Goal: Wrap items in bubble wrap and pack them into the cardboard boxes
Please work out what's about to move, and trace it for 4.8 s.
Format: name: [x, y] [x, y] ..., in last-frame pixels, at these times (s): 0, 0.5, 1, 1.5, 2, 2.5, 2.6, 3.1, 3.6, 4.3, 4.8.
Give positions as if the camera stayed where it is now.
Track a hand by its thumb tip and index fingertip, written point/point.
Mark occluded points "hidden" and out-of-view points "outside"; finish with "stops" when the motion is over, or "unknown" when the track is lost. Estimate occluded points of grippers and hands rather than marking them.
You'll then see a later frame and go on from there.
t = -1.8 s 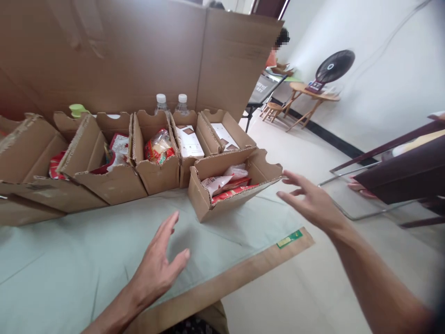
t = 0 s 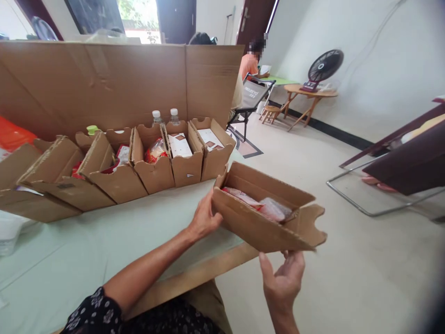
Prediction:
cardboard box with red and pink snack packets: [264, 212] [278, 200] [247, 146] [240, 146] [234, 144] [232, 144] [231, 142] [215, 148] stops
bubble wrap strip: outside outside outside outside outside outside outside outside outside [16, 279] [145, 237]
left hand: [220, 215]/[220, 186] [226, 212]/[221, 188] [203, 232]/[210, 219] [203, 231]/[211, 223] [202, 231]/[211, 223] [203, 231]/[210, 224] [203, 231]/[210, 224] [191, 276]/[196, 254] [5, 285]/outside [121, 262]/[132, 244] [107, 248]/[109, 237]
right hand: [263, 250]/[297, 237] [268, 224]/[303, 214] [233, 166]/[262, 152] [227, 169]/[253, 154] [223, 170]/[248, 154] [218, 168]/[245, 155] [217, 169]/[242, 155] [201, 219]/[201, 209] [120, 286]/[111, 287] [121, 260]/[137, 228] [212, 215]/[218, 200]

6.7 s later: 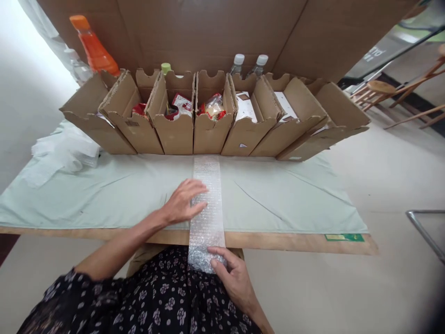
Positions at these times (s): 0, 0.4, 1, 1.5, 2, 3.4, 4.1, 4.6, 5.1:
cardboard box with white carton: [290, 117] [290, 117] [294, 133] [323, 221] [324, 167] [311, 158] stops
bubble wrap strip: [207, 213] [208, 193] [180, 192] [187, 196] [186, 197] [195, 200] [192, 197] [192, 202] [194, 202]
left hand: [205, 200]/[211, 189] [197, 220]/[201, 214] [155, 200]/[155, 199] [170, 196]/[167, 194] [170, 198]/[169, 198] [183, 218]/[181, 202] [180, 214]/[185, 206] [182, 215]/[186, 208] [184, 210]/[189, 201]
right hand: [213, 258]/[206, 251] [227, 222]/[219, 208] [305, 146]/[295, 152] [348, 273]/[319, 267] [287, 163]/[288, 169] [208, 214]/[213, 195] [207, 216]/[205, 206] [205, 215]/[202, 206] [200, 216]/[200, 204]

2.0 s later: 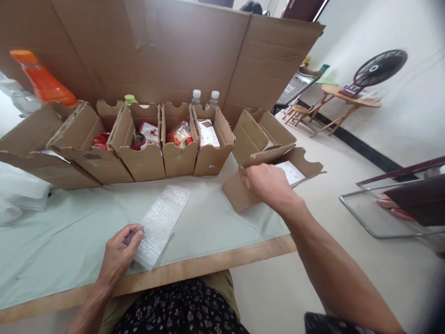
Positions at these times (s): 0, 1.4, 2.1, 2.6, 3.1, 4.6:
cardboard box with white carton: [273, 176] [262, 171] stops
bubble wrap strip: [160, 225] [170, 226] [167, 223] [167, 230] [170, 229] [252, 164]
left hand: [142, 230]/[141, 230] [159, 250]/[155, 232] [156, 247]/[160, 235] [157, 247]/[161, 237] [159, 240]/[164, 229] [203, 221]/[209, 218]
right hand: [246, 177]/[247, 182] [185, 239]/[189, 217] [184, 242]/[181, 232] [182, 241]/[178, 232] [177, 244]/[176, 230] [257, 155]/[254, 160]

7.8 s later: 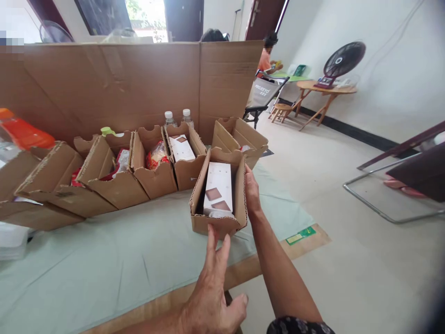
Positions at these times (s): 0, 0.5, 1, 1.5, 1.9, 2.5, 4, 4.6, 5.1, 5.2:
cardboard box with white carton: [219, 193] [229, 188] [229, 174] [217, 151] [188, 138] stops
cardboard box with white carton: [184, 154] [184, 154] [184, 154] [184, 154] [184, 154] [184, 154] [208, 183] [212, 177] stops
bubble wrap strip: [219, 214] [234, 209] hidden hidden hidden hidden hidden hidden hidden hidden
left hand: [236, 298]/[226, 234] [253, 296]/[245, 231] [253, 242]/[249, 204] [233, 197]/[232, 177] [233, 225]/[238, 220] [199, 250]/[202, 241] unknown

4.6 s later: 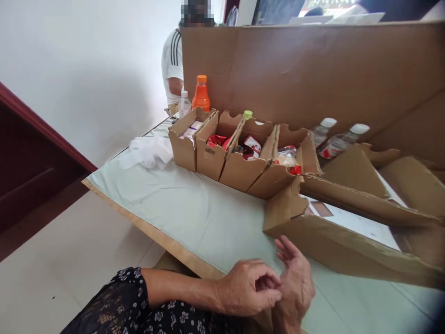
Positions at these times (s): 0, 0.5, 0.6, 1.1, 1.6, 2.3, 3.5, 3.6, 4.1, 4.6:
bubble wrap strip: hidden hidden hidden hidden hidden [156, 149] [142, 141] [141, 140] [222, 230] [213, 214]
bubble wrap sheet: [145, 154] [145, 154] [145, 154] [132, 160] [131, 175] hidden [138, 175] stops
left hand: [281, 305]/[284, 294] [157, 168]/[155, 160] [155, 161]/[148, 153] [125, 161]/[125, 161] [112, 161]/[113, 162] [144, 155]/[146, 157] unknown
right hand: [295, 255]/[283, 241] [261, 235]/[262, 230] [259, 236]/[260, 231] [260, 236]/[258, 231] [260, 237]/[259, 230] [260, 236]/[258, 231] [259, 236]/[258, 231] [261, 236]/[261, 231] [240, 239]/[243, 225] [219, 246]/[224, 231]

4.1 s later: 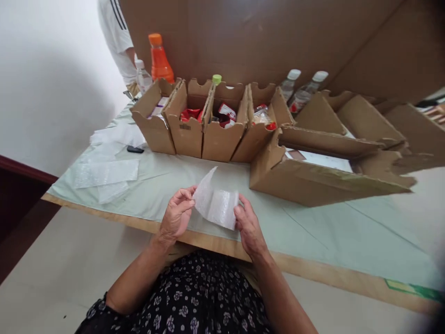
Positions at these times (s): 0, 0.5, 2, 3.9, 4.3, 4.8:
bubble wrap strip: [216, 201] [204, 190] [249, 213] [237, 228] [230, 204] [226, 201]
left hand: [194, 199]/[186, 199] [190, 192]/[184, 194] [199, 201]/[194, 184] [218, 238]/[243, 231] [220, 221]/[223, 210] [218, 224]/[220, 204]
right hand: [233, 204]/[233, 191] [215, 216]/[217, 202] [311, 224]/[322, 214] [248, 276]/[264, 244] [258, 245]/[265, 219] [245, 233]/[230, 226]

